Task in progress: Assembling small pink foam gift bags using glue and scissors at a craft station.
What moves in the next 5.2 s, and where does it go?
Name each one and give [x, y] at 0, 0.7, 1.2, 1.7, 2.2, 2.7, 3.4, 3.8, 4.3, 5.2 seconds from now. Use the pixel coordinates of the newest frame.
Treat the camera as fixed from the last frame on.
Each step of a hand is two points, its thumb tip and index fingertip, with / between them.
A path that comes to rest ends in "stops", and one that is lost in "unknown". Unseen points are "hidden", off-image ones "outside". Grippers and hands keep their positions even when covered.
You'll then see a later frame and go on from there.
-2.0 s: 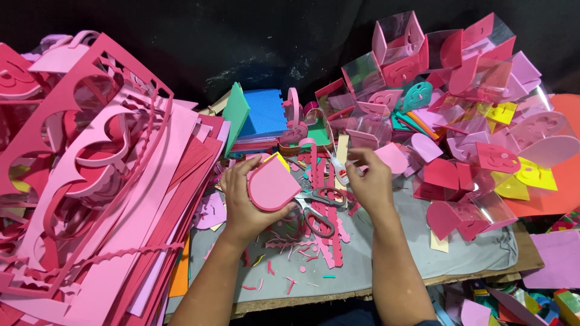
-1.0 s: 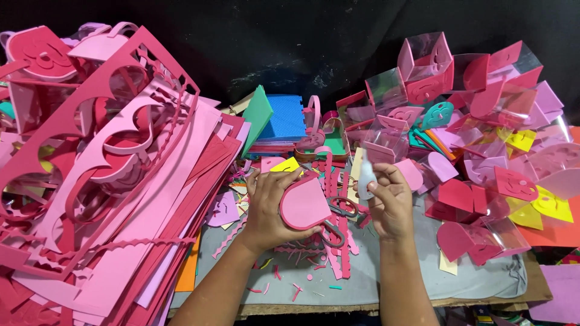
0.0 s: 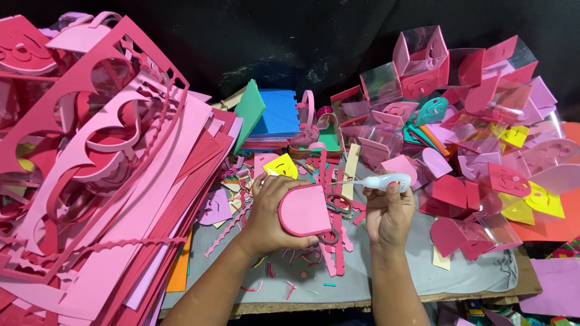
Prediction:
small pink foam gift bag with clear sides: [304, 210] [303, 211] [305, 212] [307, 214] [308, 214] [308, 215] [310, 216] [301, 203] [304, 202] [310, 200]
small white glue bottle: [387, 182] [383, 186] [381, 186] [378, 188] [377, 190] [376, 193] [378, 195] [371, 179] [338, 175] [334, 171]
left hand: [318, 243]/[309, 185] [315, 243]/[307, 188] [315, 244]/[308, 189] [319, 246]/[313, 190] [318, 246]/[312, 190] [318, 248]/[312, 192] [321, 249]/[315, 192] [315, 233]/[304, 179] [314, 229]/[306, 178] [323, 227]/[312, 176]
right hand: [395, 181]/[389, 174] [387, 184]/[386, 180] [386, 185]/[384, 181] [381, 188]/[379, 183] [380, 189]/[380, 183] [378, 193]/[377, 185] [380, 196]/[381, 189] [364, 180]/[373, 174] [336, 180]/[345, 172] [322, 197]/[320, 199]

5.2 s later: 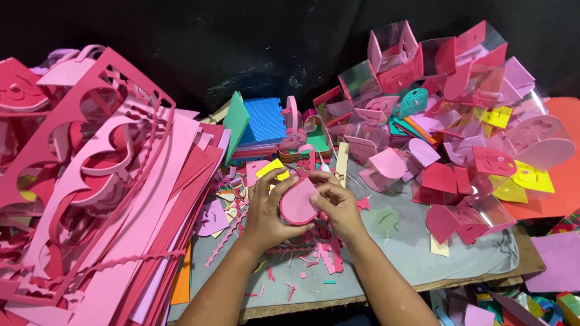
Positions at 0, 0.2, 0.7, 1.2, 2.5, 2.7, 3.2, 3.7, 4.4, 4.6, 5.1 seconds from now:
small pink foam gift bag with clear sides: [299, 200] [306, 196] [309, 196] [304, 198] [294, 192] [296, 189] [287, 183] [297, 197] [299, 184] [298, 191] [306, 195]
left hand: [314, 225]/[297, 176] [311, 229]/[302, 177] [312, 231]/[302, 178] [276, 188]/[276, 169] [295, 218]/[259, 163] [282, 202]/[265, 162] [271, 184]/[273, 175] [285, 190]/[287, 190] [272, 186]/[276, 181] [278, 191]/[286, 183] [298, 204]/[295, 206]
right hand: [311, 196]/[310, 199] [313, 194]/[314, 196] [314, 192]/[315, 194] [307, 203]/[311, 203] [316, 192]/[326, 166] [318, 188]/[328, 166] [306, 199]/[317, 166] [314, 185]/[325, 164] [318, 202]/[324, 176] [326, 198]/[320, 180] [320, 183]/[320, 175]

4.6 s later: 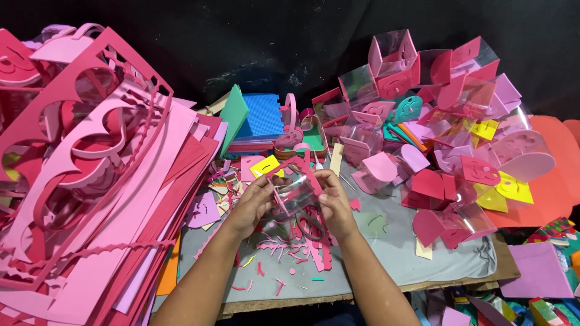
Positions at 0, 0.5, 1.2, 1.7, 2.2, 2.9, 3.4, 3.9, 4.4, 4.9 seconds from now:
small pink foam gift bag with clear sides: [295, 187] [302, 192] [251, 160] [250, 159] [277, 168] [268, 170] [280, 172] [286, 177] stops
scissors with grey and red handles: [301, 217] [301, 217] [297, 202] [286, 224] stops
dark pink scalloped foam strip: hidden hidden [310, 183] [310, 183] [308, 187] [327, 195] [299, 177] [295, 183] stops
left hand: [276, 185]/[283, 178] [294, 199]/[291, 201] [229, 164]/[237, 166] [233, 166]/[239, 165] [269, 182]/[270, 183] [246, 171]/[256, 171] [269, 178]/[276, 174] [272, 179]/[282, 182] stops
right hand: [322, 196]/[316, 178] [316, 181]/[316, 173] [322, 206]/[326, 195] [311, 221]/[309, 222] [309, 205]/[317, 196] [332, 186]/[323, 172] [307, 187]/[299, 178] [307, 192]/[297, 189] [302, 193]/[294, 188] [301, 191]/[295, 189]

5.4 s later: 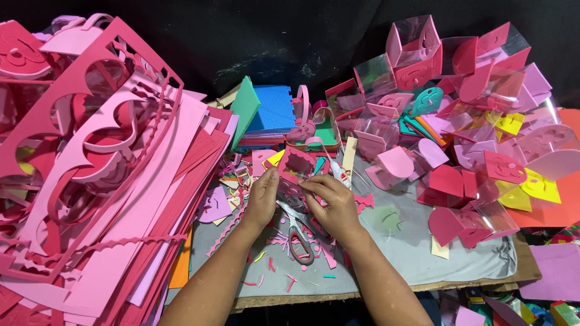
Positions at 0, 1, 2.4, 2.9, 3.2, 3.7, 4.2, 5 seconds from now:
small pink foam gift bag with clear sides: [295, 174] [294, 172] [292, 171] [290, 170] [293, 165] [289, 161] [301, 180] [304, 181]
dark pink scalloped foam strip: [299, 182] [298, 182] [303, 172] [304, 166] [306, 157] [303, 152] [321, 158] [304, 186]
left hand: [276, 172]/[282, 190] [280, 170]/[285, 188] [267, 167]/[287, 167] [265, 170]/[290, 166] [271, 172]/[291, 168] [268, 171]/[285, 163] [289, 185]/[297, 183] [289, 185]/[302, 184]
right hand: [304, 189]/[300, 187] [305, 191]/[298, 188] [307, 182]/[313, 183] [304, 185]/[311, 183] [312, 178]/[316, 170] [306, 182]/[312, 172] [329, 177]/[345, 163] [311, 195]/[302, 193]

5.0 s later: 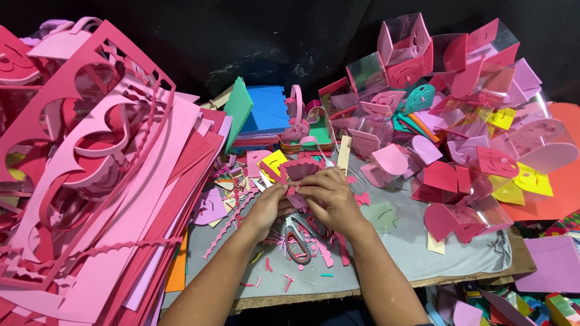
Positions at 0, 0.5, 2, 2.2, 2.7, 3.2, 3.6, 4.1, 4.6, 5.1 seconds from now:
small pink foam gift bag with clear sides: [299, 181] [300, 177] [291, 162] [288, 160] [282, 158] [286, 162] [288, 164] [287, 163] [249, 170] [248, 167]
dark pink scalloped foam strip: [299, 186] [305, 182] [305, 164] [300, 151] [295, 147] [297, 150] [301, 153] [305, 154] [339, 166] [295, 195]
left hand: [284, 186]/[297, 184] [285, 184]/[294, 186] [270, 174]/[284, 168] [265, 169]/[286, 163] [260, 168]/[280, 160] [262, 168]/[283, 161] [265, 169]/[285, 162] [259, 169]/[281, 160] [248, 165]/[241, 181] [290, 209]/[293, 186]
right hand: [306, 195]/[297, 193] [307, 184]/[307, 182] [312, 179]/[318, 176] [306, 179]/[311, 174] [300, 184]/[306, 173] [303, 183]/[304, 179] [303, 185]/[307, 180] [306, 180]/[307, 177] [323, 178]/[324, 177] [310, 192]/[307, 180]

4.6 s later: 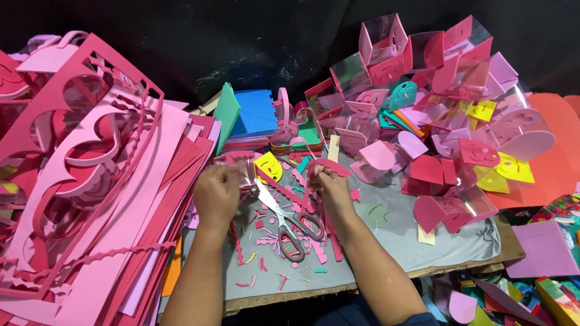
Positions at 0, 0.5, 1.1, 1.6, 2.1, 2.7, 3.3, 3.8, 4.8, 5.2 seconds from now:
scissors with grey and red handles: [285, 218] [285, 218] [285, 219] [323, 193] [311, 204] [294, 205] [293, 205] [291, 204] [307, 205] [256, 235]
dark pink scalloped foam strip: [328, 165] [285, 196] [278, 185] [287, 192] [286, 191] [286, 194] [288, 193] [290, 193] [232, 183] [264, 180]
left hand: [237, 169]/[232, 185] [280, 209]/[282, 187] [245, 173]/[246, 158] [234, 169]/[239, 158] [250, 172]/[258, 176] [257, 177]/[265, 181] [263, 181]/[268, 187] [262, 182]/[268, 185] [206, 160]/[205, 158] [210, 160]/[208, 160]
right hand: [313, 177]/[313, 177] [300, 191]/[297, 180] [308, 227]/[305, 222] [356, 198]/[350, 197] [304, 207]/[299, 194] [290, 222]/[297, 218] [288, 224]/[296, 219] [286, 222]/[298, 222] [337, 232]/[334, 200] [278, 261]/[275, 225]

